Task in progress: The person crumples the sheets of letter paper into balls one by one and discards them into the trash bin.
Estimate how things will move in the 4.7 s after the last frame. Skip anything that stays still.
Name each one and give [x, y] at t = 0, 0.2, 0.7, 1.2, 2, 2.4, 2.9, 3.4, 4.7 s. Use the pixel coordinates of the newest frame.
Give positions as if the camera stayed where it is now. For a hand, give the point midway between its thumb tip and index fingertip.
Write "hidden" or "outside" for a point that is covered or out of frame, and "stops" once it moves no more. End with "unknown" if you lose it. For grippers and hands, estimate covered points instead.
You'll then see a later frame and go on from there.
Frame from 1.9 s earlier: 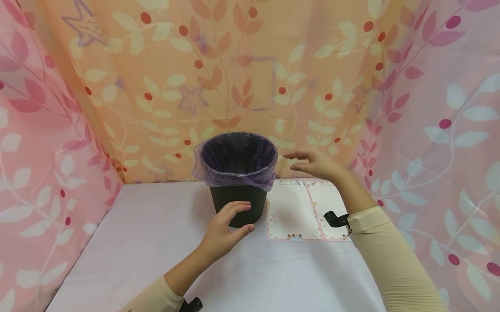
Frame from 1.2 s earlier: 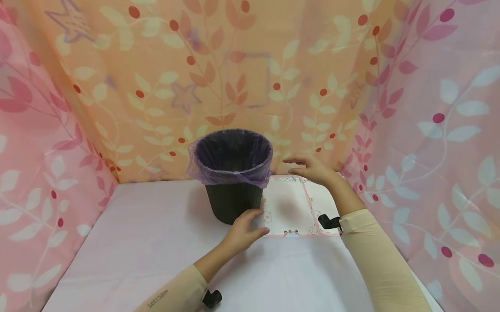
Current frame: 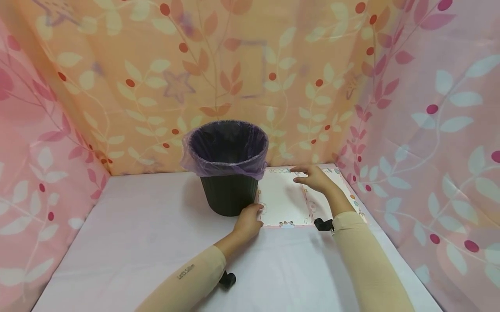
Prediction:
pink-bordered letter paper: [284, 197] [284, 198] [283, 208] [282, 220] [281, 228] [281, 228] [281, 226] [281, 223] [291, 221]
left hand: [262, 217] [263, 219] [259, 227] [255, 242] [251, 249] [251, 249] [251, 248] [251, 249] [256, 236]
right hand: [291, 175] [293, 177] [296, 184] [295, 194] [294, 200] [294, 201] [293, 202] [295, 189] [317, 203]

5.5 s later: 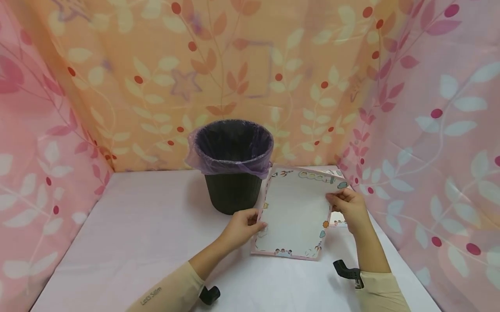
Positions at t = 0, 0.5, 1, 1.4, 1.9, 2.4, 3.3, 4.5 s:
pink-bordered letter paper: [295, 212] [276, 211] [253, 207] [247, 200] [241, 193] [237, 202] [257, 200] [248, 177]
left hand: [265, 225] [241, 211] [222, 204] [222, 198] [225, 203] [230, 204] [228, 204] [239, 213]
right hand: [327, 194] [307, 191] [287, 188] [283, 178] [268, 188] [246, 210] [275, 184] [257, 195]

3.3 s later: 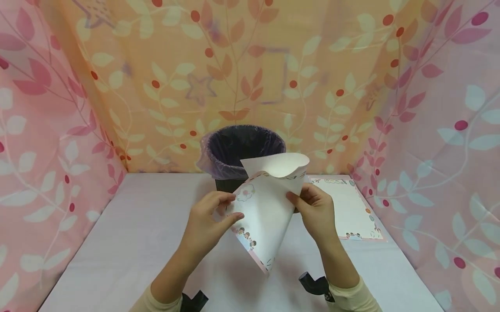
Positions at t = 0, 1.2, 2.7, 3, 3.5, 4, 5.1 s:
pink-bordered letter paper: [267, 208] [260, 184] [259, 218] [258, 217] [260, 222] [244, 224] [266, 224]
left hand: [238, 210] [249, 220] [255, 226] [241, 208] [251, 223] [237, 215] [254, 220]
right hand: [287, 192] [268, 203] [275, 217] [277, 214] [269, 220] [258, 226] [277, 217]

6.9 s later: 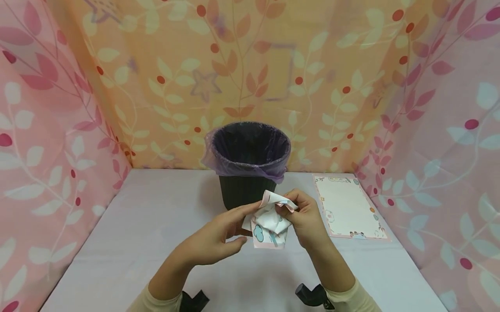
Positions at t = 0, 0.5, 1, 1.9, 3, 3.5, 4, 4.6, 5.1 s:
pink-bordered letter paper: [270, 219] [267, 219] [261, 227] [263, 219] [254, 213] [257, 225] [251, 196] [255, 209] [262, 209]
left hand: [256, 223] [262, 223] [251, 227] [268, 234] [249, 222] [249, 228] [245, 206] [254, 223] [251, 216]
right hand: [277, 207] [269, 212] [260, 219] [272, 215] [264, 220] [269, 232] [274, 199] [261, 209] [269, 216]

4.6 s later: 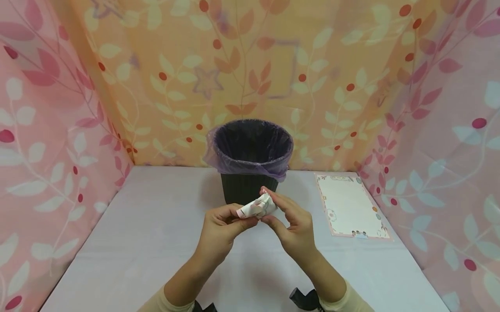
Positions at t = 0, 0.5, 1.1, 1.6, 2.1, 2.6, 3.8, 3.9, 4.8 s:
pink-bordered letter paper: [257, 207] [264, 207] [262, 205] [261, 210] [263, 204] [261, 214] [261, 223] [261, 222] [261, 207]
left hand: [255, 221] [253, 214] [249, 204] [242, 206] [255, 210] [255, 227] [256, 229] [255, 228] [257, 209]
right hand: [262, 208] [271, 215] [269, 214] [267, 223] [267, 219] [264, 223] [267, 224] [266, 224] [263, 208]

